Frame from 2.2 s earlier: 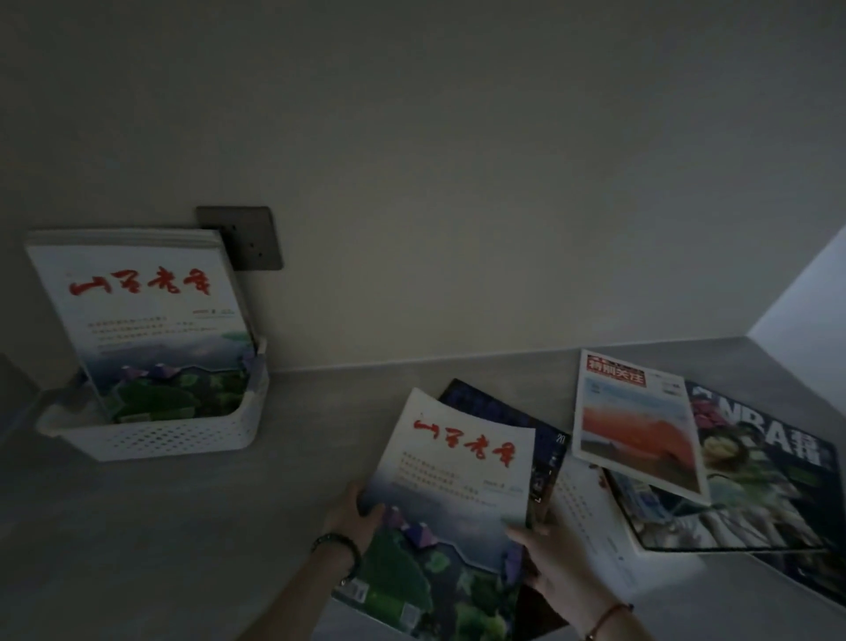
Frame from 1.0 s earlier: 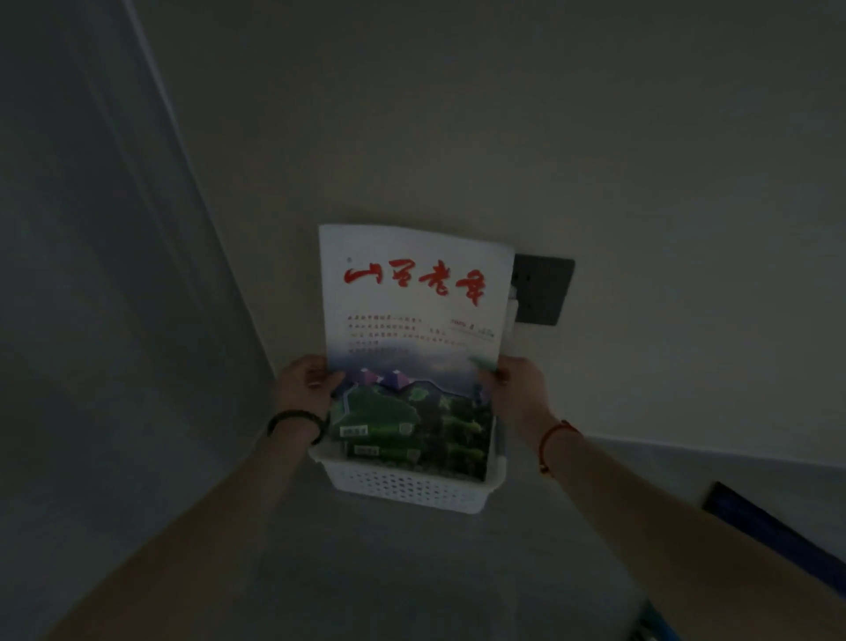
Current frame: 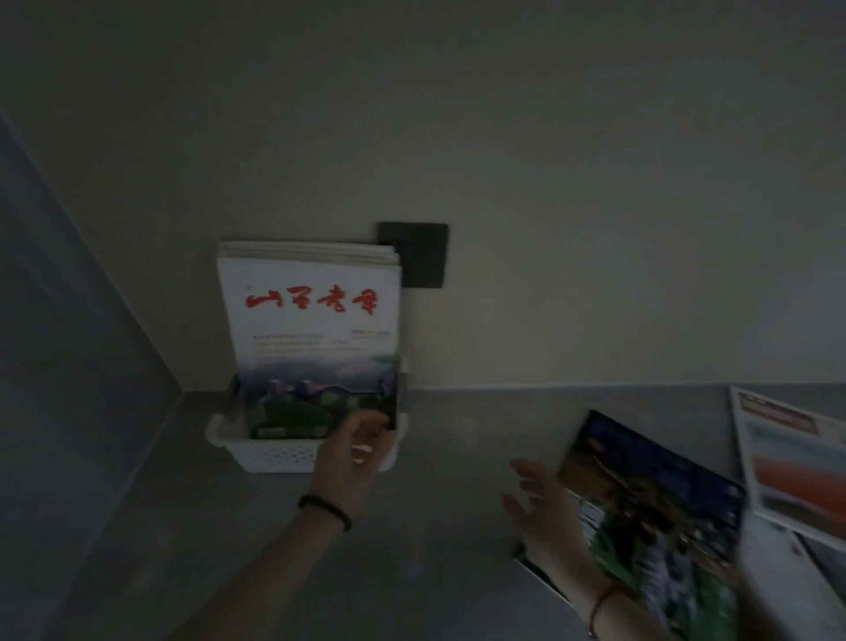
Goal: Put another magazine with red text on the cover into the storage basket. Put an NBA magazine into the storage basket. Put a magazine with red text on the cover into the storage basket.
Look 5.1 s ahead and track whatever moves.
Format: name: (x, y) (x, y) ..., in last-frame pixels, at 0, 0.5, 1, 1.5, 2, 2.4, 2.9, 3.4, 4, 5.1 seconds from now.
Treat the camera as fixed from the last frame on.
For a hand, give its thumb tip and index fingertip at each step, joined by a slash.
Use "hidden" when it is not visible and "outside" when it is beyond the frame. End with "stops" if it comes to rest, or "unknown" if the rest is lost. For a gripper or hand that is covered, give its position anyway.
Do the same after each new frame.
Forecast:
NBA magazine with green court cover: (645, 529) (659, 552) (677, 566) (565, 466) (328, 298) (313, 350) (325, 363) (313, 355) stops
white magazine with red title and brown landscape: (780, 595) (780, 595) (780, 595) (780, 595) (780, 595) (780, 595) (780, 595) (780, 595) (780, 595) outside
left hand: (390, 439)/(389, 422) (565, 535)/(533, 507) (589, 559)/(554, 514) (472, 526)/(444, 475) (223, 353)/(215, 341) (231, 380)/(233, 377) (248, 372)/(241, 367) (400, 482)/(394, 480) outside/(701, 585) (668, 546)/(622, 506)
right hand: (503, 498)/(505, 468) (699, 571)/(716, 560) (736, 579)/(730, 576) (635, 495)/(623, 466) (413, 333)/(408, 319) (385, 361)/(378, 367) (382, 359)/(390, 368) (547, 537)/(534, 521) outside/(821, 606) outside

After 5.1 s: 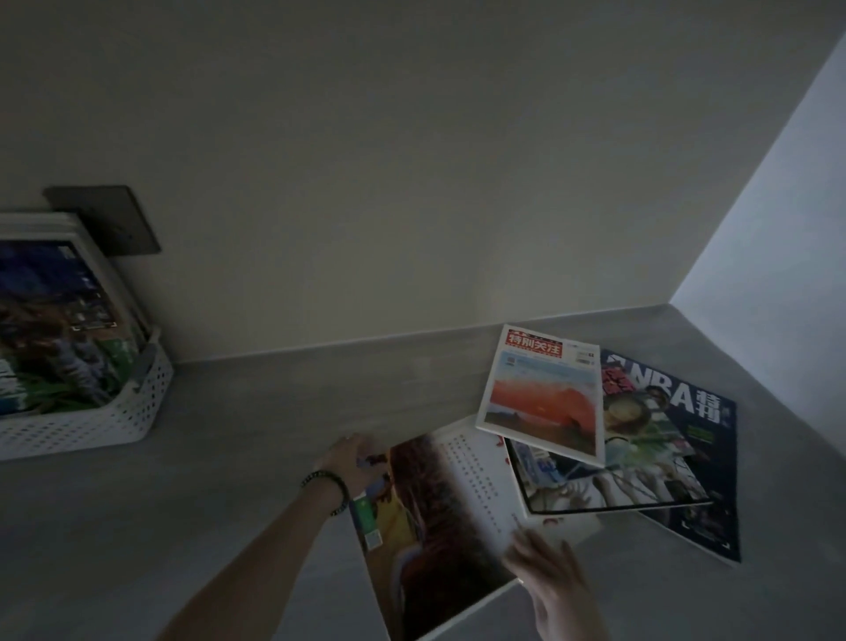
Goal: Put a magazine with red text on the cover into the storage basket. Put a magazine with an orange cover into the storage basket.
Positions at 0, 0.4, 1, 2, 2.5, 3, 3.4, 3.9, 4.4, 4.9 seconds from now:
white magazine with red title and brown landscape: (456, 518) (434, 546) (158, 395) (25, 342) (6, 341) stops
magazine with orange landscape cover: (545, 391) (545, 391) (545, 391) (545, 391) (545, 391) (545, 391) (538, 393) (538, 398) (474, 417) (134, 341)
left hand: (385, 465)/(366, 439) (354, 486)/(359, 499) (4, 485)/outside outside outside (268, 421)/(270, 413) (468, 439)/(453, 423) (494, 428)/(487, 422) (425, 424)/(433, 412) (5, 382)/(16, 357)
right hand: (517, 556)/(495, 586) (509, 637)/(506, 504) (218, 419)/(227, 390) (109, 336)/(121, 339) (144, 373)/(143, 363) (424, 464)/(412, 443) (586, 453)/(597, 435) (589, 435)/(592, 437) (518, 450)/(516, 420) (190, 351)/(171, 346)

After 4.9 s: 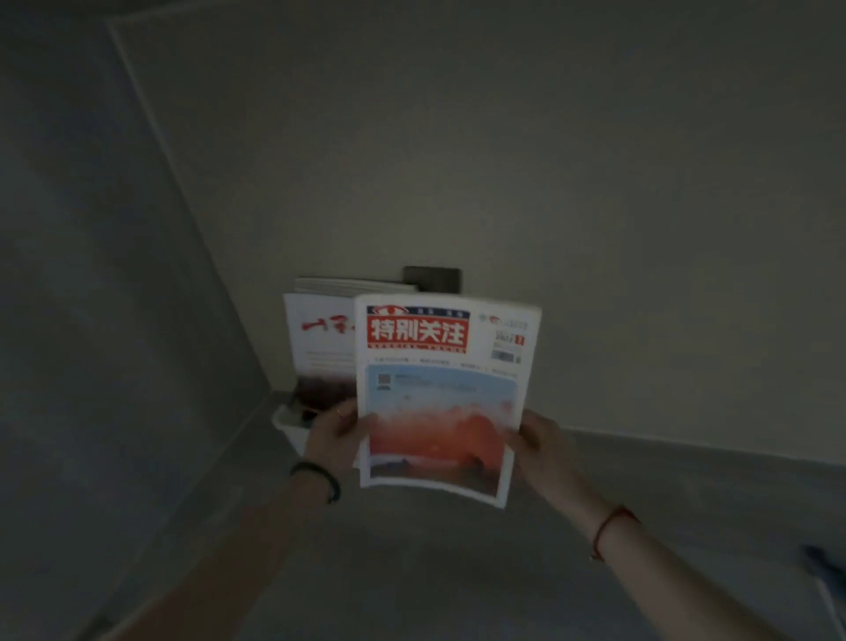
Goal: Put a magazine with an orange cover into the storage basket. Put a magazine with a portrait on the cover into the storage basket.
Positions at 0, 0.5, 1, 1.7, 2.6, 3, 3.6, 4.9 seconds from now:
magazine with orange landscape cover: (440, 399) (353, 353) (358, 386) (352, 399) stops
portrait magazine with pink title: outside outside outside outside outside outside outside (346, 351)
left hand: (373, 419)/(380, 400) (298, 362)/(301, 359) (307, 385)/(299, 384) (563, 530)/(563, 520) outside outside outside (304, 364)/(291, 369)
right hand: (498, 426)/(482, 416) (385, 368)/(382, 377) (401, 392)/(398, 397) outside outside outside outside (394, 354)/(390, 364)

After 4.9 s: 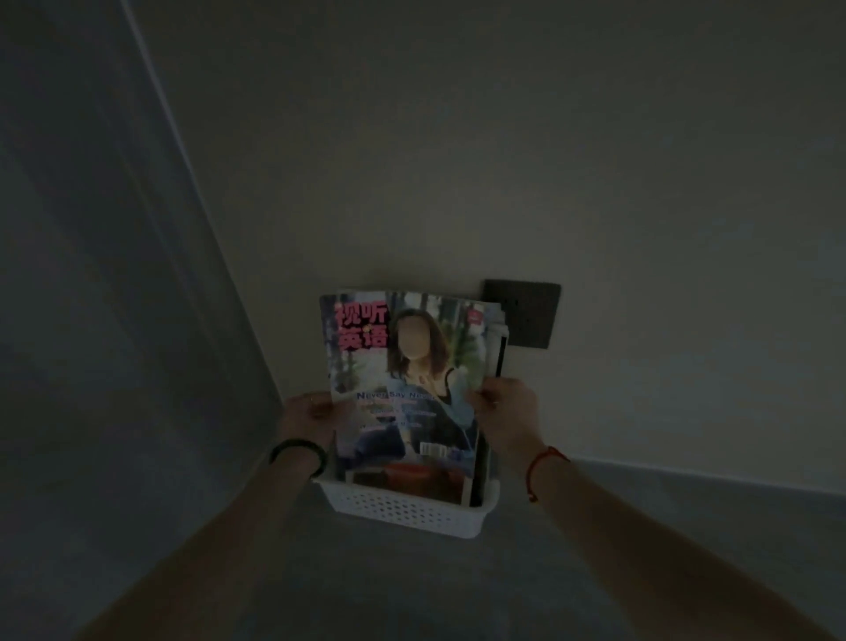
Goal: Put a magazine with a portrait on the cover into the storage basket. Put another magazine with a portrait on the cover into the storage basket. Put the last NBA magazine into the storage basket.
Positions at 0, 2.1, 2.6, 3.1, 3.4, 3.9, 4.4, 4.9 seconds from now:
portrait magazine with pink title: (407, 386) hidden (440, 464) (440, 464) (440, 464) hidden hidden hidden
black-bordered portrait magazine with reaching hands: hidden outside outside (475, 372) (415, 378) (415, 425) (425, 463) (425, 463)
left hand: (350, 401)/(338, 410) outside (788, 589)/(825, 592) (377, 400)/(382, 400) (356, 396)/(343, 383) (364, 433)/(355, 439) (637, 556)/(640, 548) outside

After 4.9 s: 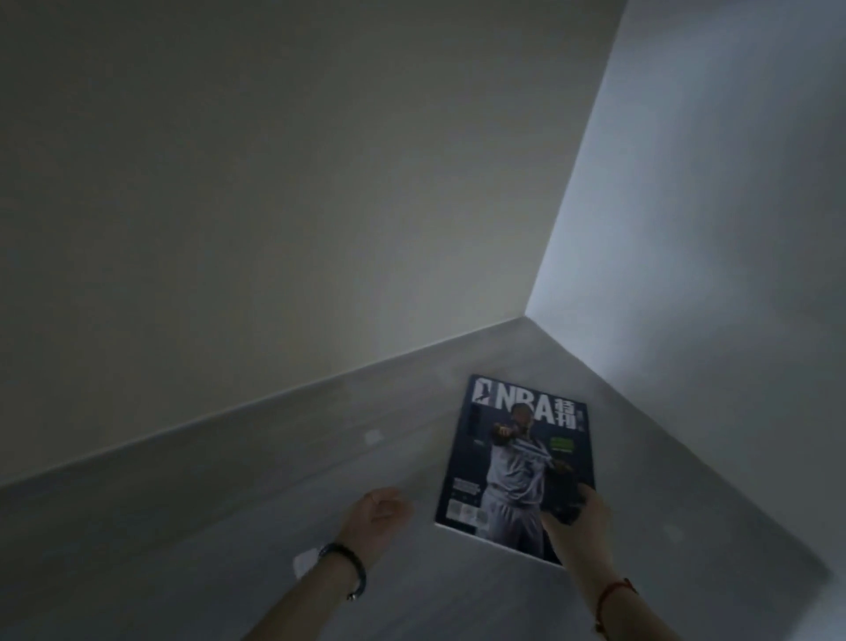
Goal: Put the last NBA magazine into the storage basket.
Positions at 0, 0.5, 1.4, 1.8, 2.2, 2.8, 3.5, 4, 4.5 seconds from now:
navy NBA magazine with player in white jersey: (518, 463) (516, 474) (20, 441) outside outside outside outside outside outside
left hand: (404, 516)/(396, 499) (465, 488)/(461, 494) outside outside outside outside outside outside outside
right hand: (537, 513)/(559, 493) (576, 526)/(575, 521) (18, 474)/(23, 430) outside outside outside outside outside outside

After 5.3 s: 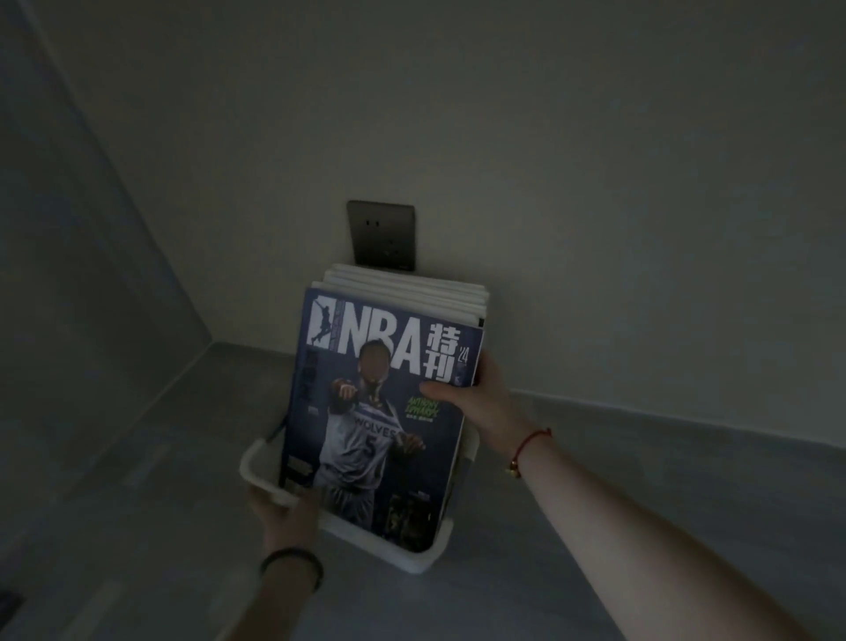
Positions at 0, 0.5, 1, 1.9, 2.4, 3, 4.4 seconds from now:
navy NBA magazine with player in white jersey: (377, 420) (461, 438) outside outside outside outside outside
white storage basket with magazines: (344, 526) (413, 524) (762, 568) outside outside stops
left hand: (318, 484)/(274, 469) (399, 478)/(381, 452) (729, 506)/(681, 441) outside outside outside outside
right hand: (415, 389)/(437, 350) (512, 435)/(547, 394) outside outside outside outside outside

